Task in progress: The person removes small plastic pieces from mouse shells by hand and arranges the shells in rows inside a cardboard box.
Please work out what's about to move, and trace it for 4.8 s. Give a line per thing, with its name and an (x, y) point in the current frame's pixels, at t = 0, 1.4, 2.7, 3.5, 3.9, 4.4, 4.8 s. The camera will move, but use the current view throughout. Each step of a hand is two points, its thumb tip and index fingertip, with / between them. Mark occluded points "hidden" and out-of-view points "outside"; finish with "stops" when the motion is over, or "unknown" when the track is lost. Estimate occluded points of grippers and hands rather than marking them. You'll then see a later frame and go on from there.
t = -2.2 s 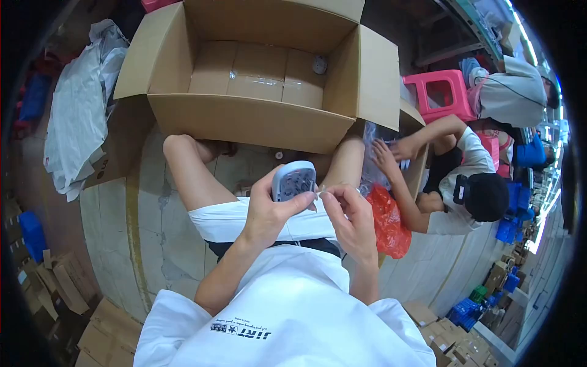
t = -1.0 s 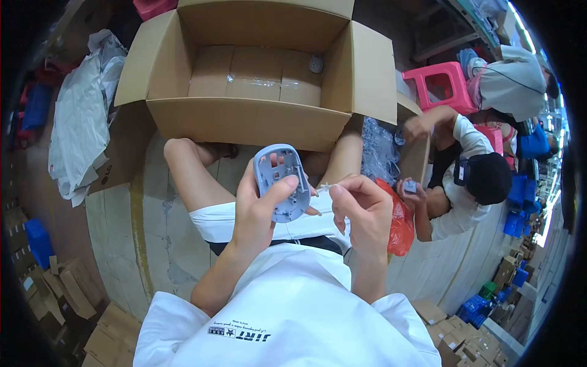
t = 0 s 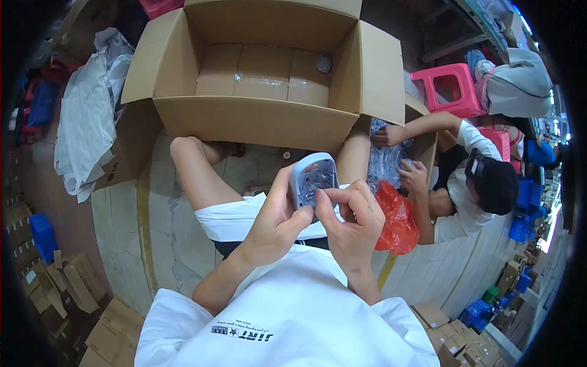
light blue mouse shell: (314, 183) (326, 181) (350, 162) (380, 141) (374, 148) (377, 161) (371, 165)
left hand: (311, 213)/(313, 166) (326, 188)/(332, 161) (338, 164)/(342, 149) (359, 152)/(357, 140) (367, 161)/(366, 138) (366, 176)/(365, 152) (362, 180)/(361, 156)
right hand: (320, 197)/(323, 199) (341, 186)/(348, 165) (375, 164)/(371, 155) (383, 139)/(383, 141) (389, 144)/(390, 143) (380, 178)/(380, 179) (379, 177)/(381, 179)

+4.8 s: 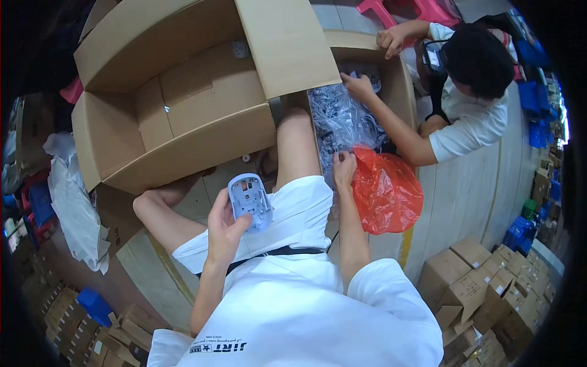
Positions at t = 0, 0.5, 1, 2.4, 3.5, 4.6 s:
light blue mouse shell: (249, 203) (232, 217) (204, 252) (214, 60) (221, 52) (221, 52)
light blue mouse shell: hidden hidden hidden hidden (354, 126) (233, 213)
small gray plastic piece: (341, 156) (303, 203) (190, 257) hidden hidden hidden
left hand: (249, 221)/(244, 189) (226, 250)/(220, 208) (198, 288)/(184, 244) (220, 62)/(216, 68) (173, 120)/(173, 103) (222, 210)/(236, 201)
right hand: (336, 154)/(340, 153) (310, 209)/(311, 203) (199, 260)/(196, 259) (256, 132)/(255, 128) (342, 137)/(357, 137) (398, 203)/(398, 200)

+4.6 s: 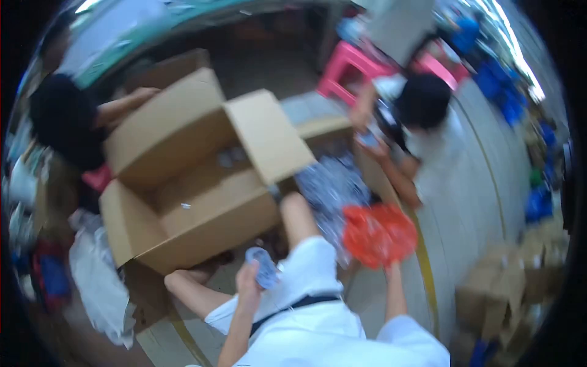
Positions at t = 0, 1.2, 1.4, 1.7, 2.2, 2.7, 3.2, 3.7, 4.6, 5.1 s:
light blue mouse shell: (261, 267) (264, 263) (261, 265) (245, 277) (230, 276) (239, 284) (231, 291) (198, 300) (220, 297) (227, 299)
small clear plastic piece: hidden hidden hidden hidden hidden (260, 281) (252, 290) (218, 305) (238, 296) hidden
left hand: (254, 264)/(262, 260) (258, 259)/(265, 254) (254, 261)/(264, 255) (234, 272)/(246, 264) (217, 279)/(229, 264) (226, 281)/(239, 269) (238, 292)/(232, 280) (203, 303)/(205, 287) (231, 319)/(216, 287) (238, 321)/(222, 289)
right hand: (391, 239)/(388, 236) (364, 223)/(370, 230) (380, 226)/(371, 225) (389, 247)/(386, 243) (259, 279)/(257, 276) (265, 280)/(264, 279) (257, 289)/(256, 289) (226, 301)/(220, 302) (241, 297)/(243, 297) unknown

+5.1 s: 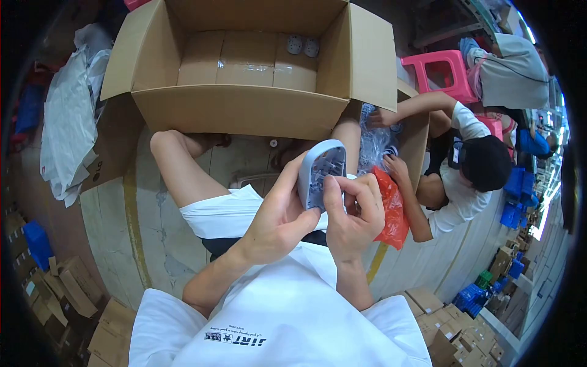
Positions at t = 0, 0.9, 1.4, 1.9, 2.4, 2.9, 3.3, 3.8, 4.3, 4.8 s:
light blue mouse shell: (322, 174) (315, 172) (318, 178) (315, 179) (300, 155) (308, 150) (306, 164) (300, 180) (300, 181) (301, 176)
small gray plastic piece: hidden hidden hidden hidden hidden hidden (387, 165) (321, 181) (291, 175) hidden
left hand: (316, 216)/(322, 155) (305, 179)/(305, 156) (305, 184)/(305, 161) (305, 182)/(306, 159) (323, 145)/(322, 134) (333, 140)/(332, 132) (333, 154)/(333, 146) (297, 188)/(300, 162) (283, 208)/(287, 165) (293, 187)/(293, 156)

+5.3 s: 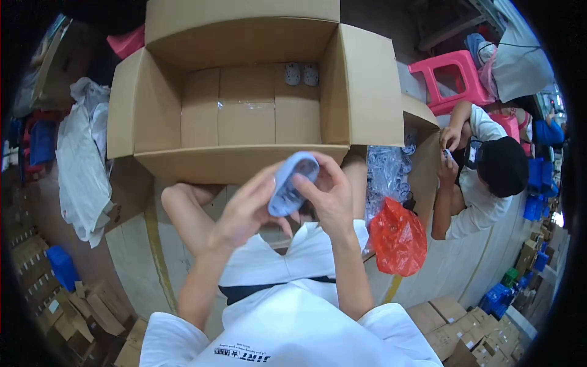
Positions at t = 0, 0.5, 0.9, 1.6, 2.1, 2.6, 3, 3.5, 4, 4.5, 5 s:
light blue mouse shell: (293, 183) (309, 117) (304, 125) (272, 66) (275, 69) stops
light blue mouse shell: hidden hidden hidden (406, 111) (411, 127) (401, 207) (355, 251) (357, 247) (380, 230) (399, 258) (344, 316)
red plastic bag: (397, 238) (397, 238) (397, 238) (397, 238) (397, 238) (397, 238) (401, 237) (400, 226) (405, 231) (407, 234) (403, 239)
left hand: (277, 182)/(289, 162) (303, 103)/(302, 103) (301, 119)/(305, 113) (278, 71)/(274, 69) (299, 65)/(291, 78) (386, 193)/(388, 199) (351, 239)/(355, 237) (356, 236)/(356, 233) (369, 211)/(376, 216) (368, 233)/(395, 233) (318, 266)/(372, 280)
right hand: (298, 182)/(303, 160) (291, 115)/(293, 104) (299, 129)/(297, 122) (408, 145)/(408, 144) (403, 128)/(404, 130) (391, 226)/(401, 216) (398, 269)/(399, 266) (413, 229)/(413, 222) (425, 230)/(425, 219) (425, 229)/(424, 217) (408, 266)/(408, 260)

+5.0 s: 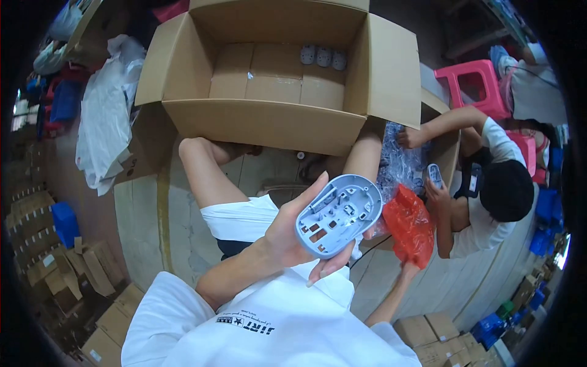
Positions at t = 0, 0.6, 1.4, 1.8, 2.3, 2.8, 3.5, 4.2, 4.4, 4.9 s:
light blue mouse shell: (339, 216) (257, 256) (294, 225) (328, 204) (401, 196) (445, 198) (410, 215) (363, 219) (346, 222) (308, 220)
left hand: (318, 174)/(372, 201) (292, 209)/(323, 243) (280, 197)/(309, 180) (308, 188)/(332, 156) (397, 200)/(397, 160) (422, 234)/(437, 182) (388, 265)/(406, 198) (334, 215)/(367, 183) (307, 187)/(358, 181) (278, 178)/(346, 183)
right hand: (411, 253)/(412, 247) (309, 279)/(316, 274) (320, 257)/(323, 257) (389, 217)/(383, 205) (392, 190)/(377, 188) (415, 201)/(405, 194) (387, 221)/(373, 209) (365, 222)/(356, 231) (360, 224)/(352, 237) (368, 211)/(360, 206)

